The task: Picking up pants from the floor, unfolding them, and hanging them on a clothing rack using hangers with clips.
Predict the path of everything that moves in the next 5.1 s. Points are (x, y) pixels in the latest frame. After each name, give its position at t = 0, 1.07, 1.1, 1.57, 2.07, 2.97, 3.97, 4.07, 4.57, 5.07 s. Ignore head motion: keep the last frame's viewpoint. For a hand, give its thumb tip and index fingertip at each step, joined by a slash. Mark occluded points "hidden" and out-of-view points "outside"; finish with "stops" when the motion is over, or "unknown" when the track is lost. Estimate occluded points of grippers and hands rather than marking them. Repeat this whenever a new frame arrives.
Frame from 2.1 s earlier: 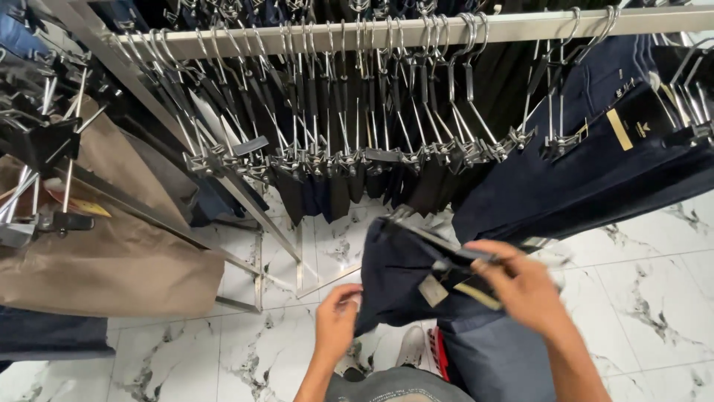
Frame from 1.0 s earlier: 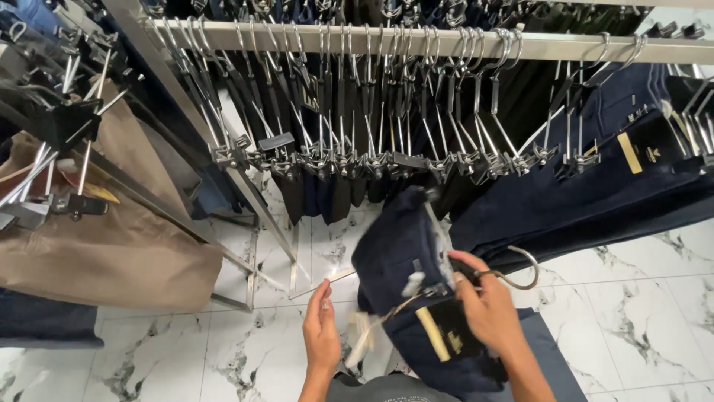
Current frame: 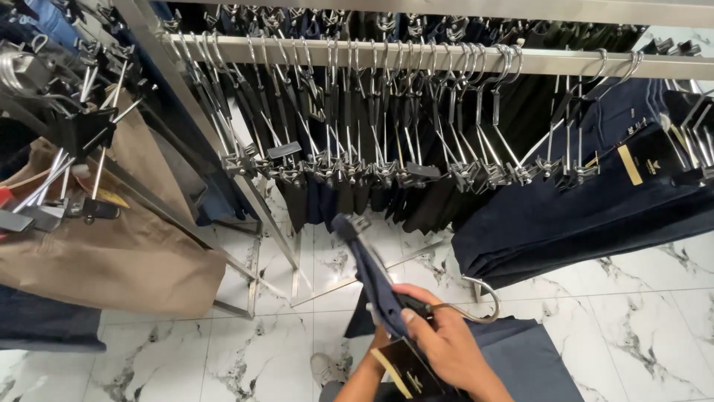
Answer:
navy pants on a clip hanger: (388, 307) (441, 302) (432, 306) (446, 302) (438, 297) (407, 280) (404, 301) (420, 255) (405, 291) (392, 305)
left hand: (362, 288)/(372, 276) (346, 290)/(344, 274) (352, 289)/(353, 274) (345, 294)/(341, 280) (360, 295)/(367, 286) (454, 298)/(445, 267) (395, 290)/(397, 309) (427, 292)/(417, 267) (404, 295)/(401, 275) (386, 296)/(385, 276)
right hand: (413, 311)/(397, 287) (462, 298)/(454, 271) (453, 303)/(441, 276) (486, 294)/(479, 268) (478, 305)/(471, 263) (395, 298)/(405, 278) (453, 284)/(448, 279) (427, 294)/(426, 279) (447, 289)/(442, 275) (446, 288)/(434, 282)

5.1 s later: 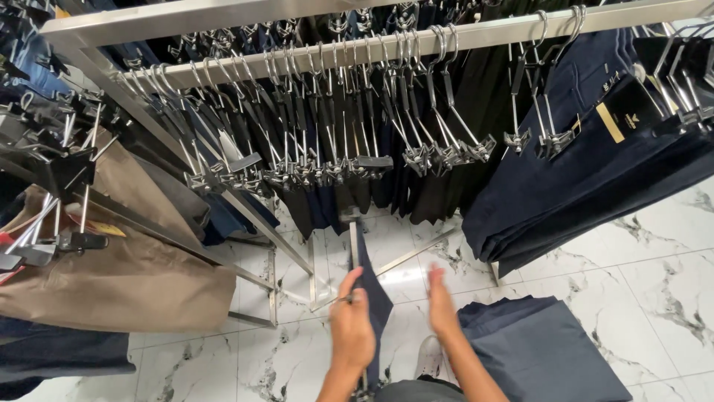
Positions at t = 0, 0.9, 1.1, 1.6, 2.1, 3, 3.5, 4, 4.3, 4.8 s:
navy pants on a clip hanger: (370, 296) (372, 262) (371, 274) (425, 280) (428, 298) (419, 305) (459, 294) (522, 239) (541, 188) (544, 143)
left hand: (361, 287)/(363, 268) (381, 282)/(378, 256) (403, 297)/(377, 254) (361, 321)/(361, 301) (318, 324)/(321, 318) (327, 320)/(333, 315) (384, 310)/(390, 302) (530, 266)/(512, 251) (635, 212)/(605, 170) (623, 161)/(627, 128)
right hand: (435, 273)/(429, 268) (403, 305)/(395, 285) (403, 314)/(394, 265) (443, 272)/(454, 288) (440, 280)/(454, 297) (438, 287)/(448, 309) (494, 267)/(499, 289) (590, 169)/(581, 156) (630, 107)/(619, 105) (638, 62)/(624, 54)

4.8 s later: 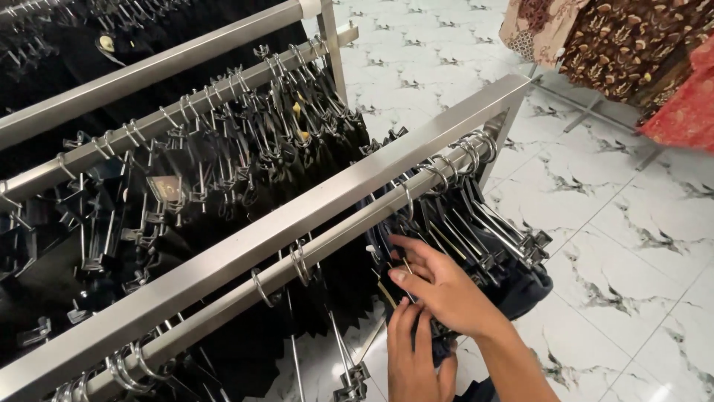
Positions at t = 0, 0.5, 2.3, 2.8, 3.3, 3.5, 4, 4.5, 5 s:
left hand: (445, 349)/(431, 308) (462, 322)/(445, 288) unknown
right hand: (392, 274)/(387, 240) (401, 221)/(381, 192) outside outside outside outside outside outside outside

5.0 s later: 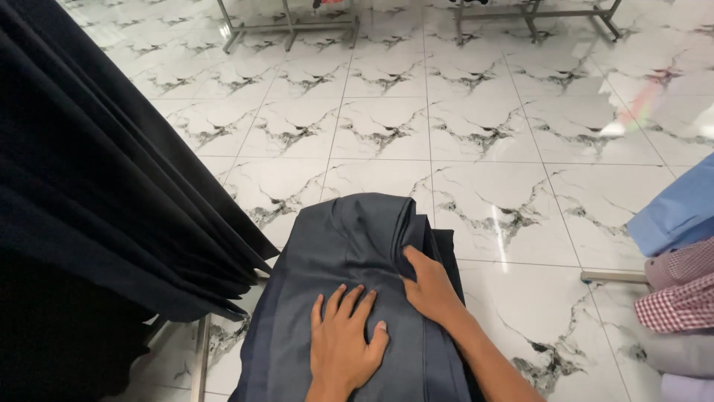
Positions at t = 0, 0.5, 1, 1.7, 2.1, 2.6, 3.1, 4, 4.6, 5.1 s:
dark gray pants: (363, 290) (368, 292) (393, 246) (382, 300) (391, 297) (315, 317) (355, 315) (348, 294) (296, 331) (303, 324)
navy pants with tags: hidden hidden hidden hidden hidden (469, 350) (463, 338) (438, 299) (372, 315) (379, 318)
left hand: (382, 321)/(374, 292) (380, 321)/(366, 294) (386, 342)/(390, 289) (401, 389)/(383, 330) (429, 373)/(405, 303) (352, 335)/(333, 297) (393, 347)/(375, 306) (326, 340)/(335, 315) (325, 352)/(319, 313) (347, 347)/(337, 318)
right hand: (402, 274)/(400, 256) (396, 286)/(402, 238) (407, 285)/(386, 287) (484, 365)/(497, 317) (484, 325)/(497, 296) (369, 373)/(341, 333) (471, 332)/(482, 309) (476, 322)/(492, 288) (362, 374)/(329, 346) (443, 333)/(494, 294)

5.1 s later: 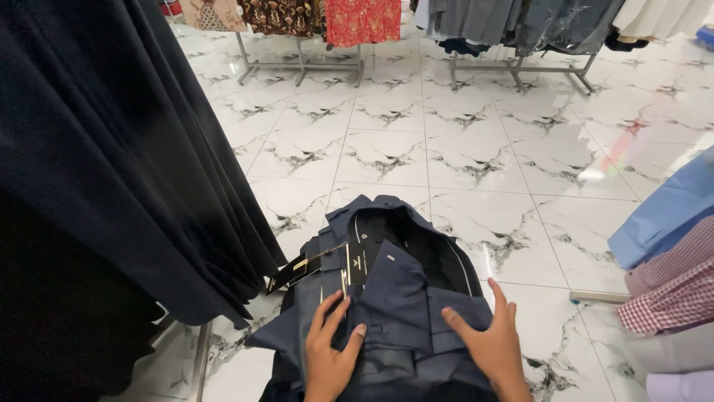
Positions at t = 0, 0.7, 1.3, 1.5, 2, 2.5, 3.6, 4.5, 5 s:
dark gray pants: (318, 307) (309, 312) (318, 325) (345, 350) (358, 364) (372, 368) (367, 351) (368, 364) (364, 374)
navy pants with tags: (390, 296) (344, 272) (369, 279) (370, 275) (372, 281) (365, 283) (362, 280) (369, 288) (360, 294)
navy pants with tags: (457, 313) (396, 268) (433, 258) (440, 262) (460, 256) (440, 274) (448, 266) (450, 263) (458, 235)
left hand: (360, 323)/(351, 298) (378, 346)/(358, 306) (360, 332)/(356, 300) (345, 329)/(356, 310) (328, 333)/(340, 309) (373, 346)/(345, 300) (336, 332)/(342, 309) (344, 364)/(356, 333) (330, 348)/(335, 335)
right hand: (447, 306)/(490, 279) (366, 329)/(386, 262) (450, 282)/(457, 264) (458, 285)/(459, 263) (491, 294)/(470, 250) (448, 322)/(426, 293) (457, 255)/(466, 271) (429, 308)/(433, 304) (485, 218)/(497, 247)

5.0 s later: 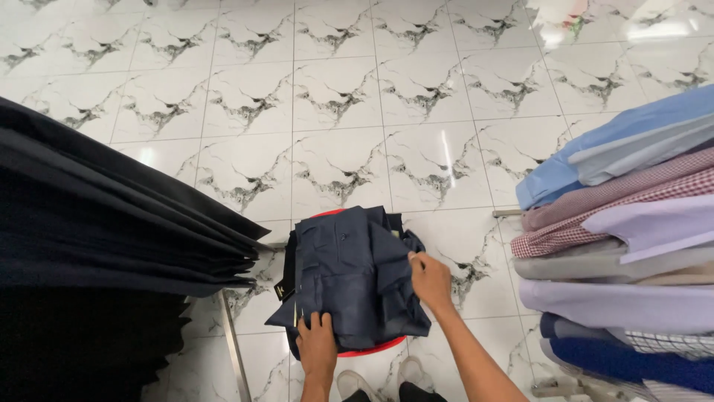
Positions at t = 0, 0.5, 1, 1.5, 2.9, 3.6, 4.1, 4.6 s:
navy pants with tags: (337, 274) (345, 277) (351, 277) (348, 270) (342, 280) stops
navy pants with tags: (396, 268) (527, 262) (525, 267) (480, 268) (532, 290) (666, 255) (683, 329) (509, 395)
left hand: (325, 330)/(326, 320) (331, 341)/(336, 333) (381, 334)/(353, 289) (377, 311)/(379, 303) (507, 333)/(495, 297) (545, 261)/(561, 259) (626, 358)/(544, 267) (452, 386)/(400, 322)
right hand: (413, 254)/(420, 275) (624, 260)/(610, 277) (613, 273)/(590, 266) (547, 287)/(537, 307) (620, 295)/(616, 331) outside outside outside/(646, 271)

